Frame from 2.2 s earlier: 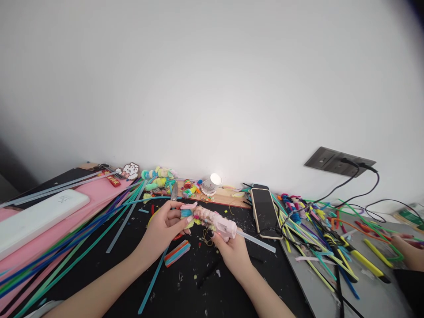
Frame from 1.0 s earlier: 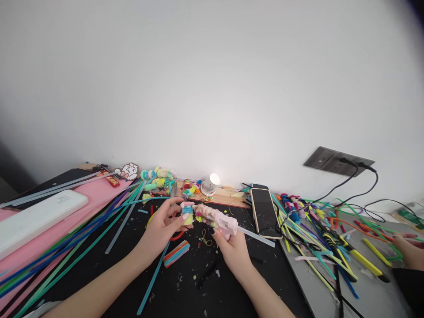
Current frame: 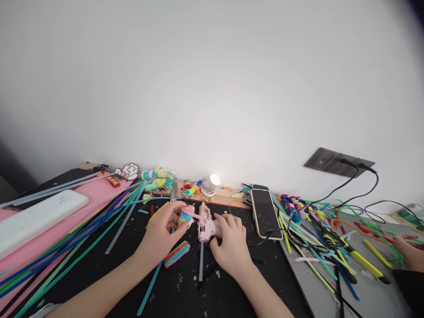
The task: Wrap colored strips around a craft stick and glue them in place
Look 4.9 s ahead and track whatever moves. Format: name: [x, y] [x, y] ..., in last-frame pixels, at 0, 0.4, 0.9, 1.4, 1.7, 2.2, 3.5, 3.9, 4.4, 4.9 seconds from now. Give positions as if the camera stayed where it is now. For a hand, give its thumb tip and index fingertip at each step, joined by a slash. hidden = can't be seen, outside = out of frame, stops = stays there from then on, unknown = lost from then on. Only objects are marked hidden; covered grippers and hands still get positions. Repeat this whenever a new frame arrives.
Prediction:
multicolored pipe-cleaner-wrapped craft stick: [186, 216] [191, 227] [200, 231] [201, 235] [201, 237] [201, 241] [202, 243] [201, 242] [202, 244] [203, 238]
left hand: [189, 220]/[187, 210] [193, 230]/[196, 221] [198, 235]/[200, 225] [202, 239]/[202, 229] [203, 239]/[203, 229] [203, 240]/[204, 228] [204, 251]/[206, 234] [204, 243]/[208, 226] [205, 242]/[208, 222] [202, 231]/[203, 218]
right hand: [218, 237]/[215, 217] [215, 230]/[211, 238] [216, 228]/[212, 241] [216, 228]/[212, 242] [214, 228]/[212, 243] [215, 230]/[213, 244] [215, 234]/[207, 238] [213, 235]/[201, 234] [211, 233]/[202, 240] [212, 229]/[203, 234]

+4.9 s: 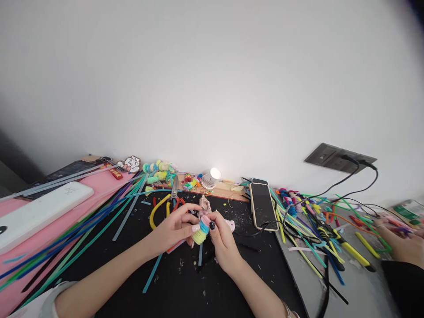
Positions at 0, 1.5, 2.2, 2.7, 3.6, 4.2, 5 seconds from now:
multicolored pipe-cleaner-wrapped craft stick: [202, 230] [201, 231] [200, 232] [196, 222] stops
left hand: [201, 223]/[202, 211] [202, 235]/[205, 215] [201, 232]/[205, 215] [198, 220]/[199, 204] stops
right hand: [210, 222]/[202, 226] [210, 224]/[201, 224] [210, 225]/[200, 225] [231, 208]/[236, 194] [255, 204]/[272, 198] [269, 212]/[272, 198] [255, 205]/[270, 198]

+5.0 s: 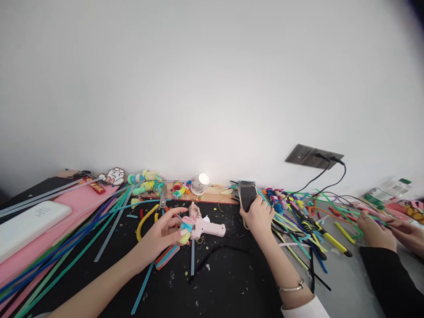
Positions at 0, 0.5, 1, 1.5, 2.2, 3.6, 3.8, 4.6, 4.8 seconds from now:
left hand: [187, 226]/[188, 212] [185, 227]/[187, 211] [186, 226]/[187, 211] [186, 226]/[187, 210] [186, 225]/[186, 210] [187, 226]/[187, 210] [185, 222]/[186, 208] [186, 227]/[187, 217] [187, 229]/[188, 220]
right hand: [244, 206]/[257, 198] [251, 215]/[251, 203] [255, 223]/[262, 207] [249, 227]/[249, 207] [254, 225]/[259, 206] [252, 221]/[254, 202] [234, 224]/[231, 207] [198, 230]/[194, 237] [200, 228]/[194, 235]

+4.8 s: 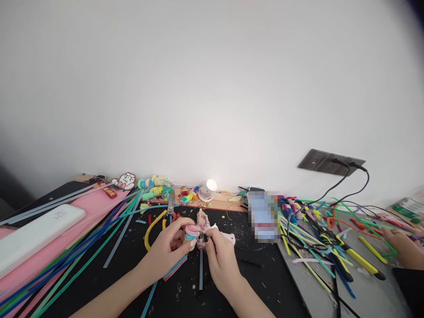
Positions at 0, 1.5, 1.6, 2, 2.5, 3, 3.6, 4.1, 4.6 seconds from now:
multicolored pipe-cleaner-wrapped craft stick: [192, 235] [196, 243] [195, 240] [188, 226] [183, 220] stops
pink hot glue gun: [205, 224] [205, 224] [205, 224] [207, 232] [205, 233] [217, 225] stops
left hand: [194, 238]/[196, 229] [197, 245]/[200, 238] [195, 241]/[198, 232] [188, 226]/[188, 216] [184, 221]/[183, 211] stops
right hand: [208, 238]/[202, 245] [209, 237]/[205, 249] [212, 235]/[206, 241] [219, 239]/[215, 221] [220, 245]/[212, 224] [214, 232]/[211, 227] [210, 237]/[206, 238] [209, 236]/[208, 238] [211, 235]/[208, 233]

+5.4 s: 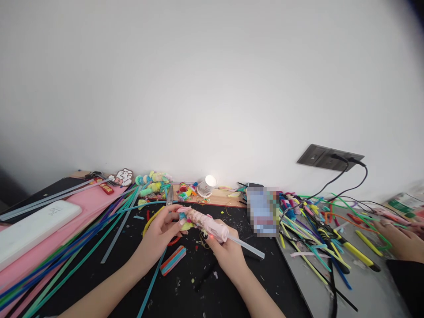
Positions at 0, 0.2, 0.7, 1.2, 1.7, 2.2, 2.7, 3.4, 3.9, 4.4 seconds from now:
multicolored pipe-cleaner-wrapped craft stick: [185, 219] [184, 219] [184, 218] [182, 217] [183, 217] [194, 229] [196, 232] [196, 238] [194, 241] [194, 241]
left hand: [185, 217]/[184, 208] [185, 218]/[183, 209] [184, 217]/[182, 208] [182, 214]/[182, 206] [182, 218]/[180, 207] [190, 235]/[196, 226] [193, 237]/[196, 229] [197, 241]/[198, 236] stops
right hand: [206, 233]/[205, 235] [207, 232]/[205, 234] [208, 231]/[208, 233] [210, 229]/[206, 229] [217, 238]/[212, 220] [208, 236]/[204, 238] [210, 233]/[208, 242] stops

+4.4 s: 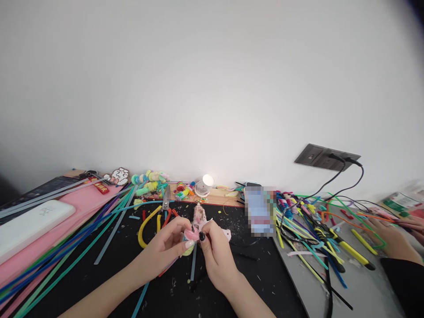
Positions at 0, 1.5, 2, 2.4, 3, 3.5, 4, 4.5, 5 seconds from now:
multicolored pipe-cleaner-wrapped craft stick: [190, 241] [189, 249] [189, 250] [185, 233] stops
left hand: [192, 239]/[191, 236] [192, 242]/[190, 239] [193, 243]/[190, 240] [187, 228]/[186, 223] [186, 224]/[183, 221] [186, 224]/[183, 221] [185, 225]/[182, 221] [186, 226]/[183, 223] [186, 227]/[184, 226]
right hand: [204, 234]/[202, 244] [203, 235]/[198, 241] [201, 236]/[197, 239] [216, 226]/[218, 214] [239, 218]/[251, 210] [236, 218]/[245, 210] [246, 213]/[256, 207] [236, 214]/[238, 204] [232, 223]/[244, 208]

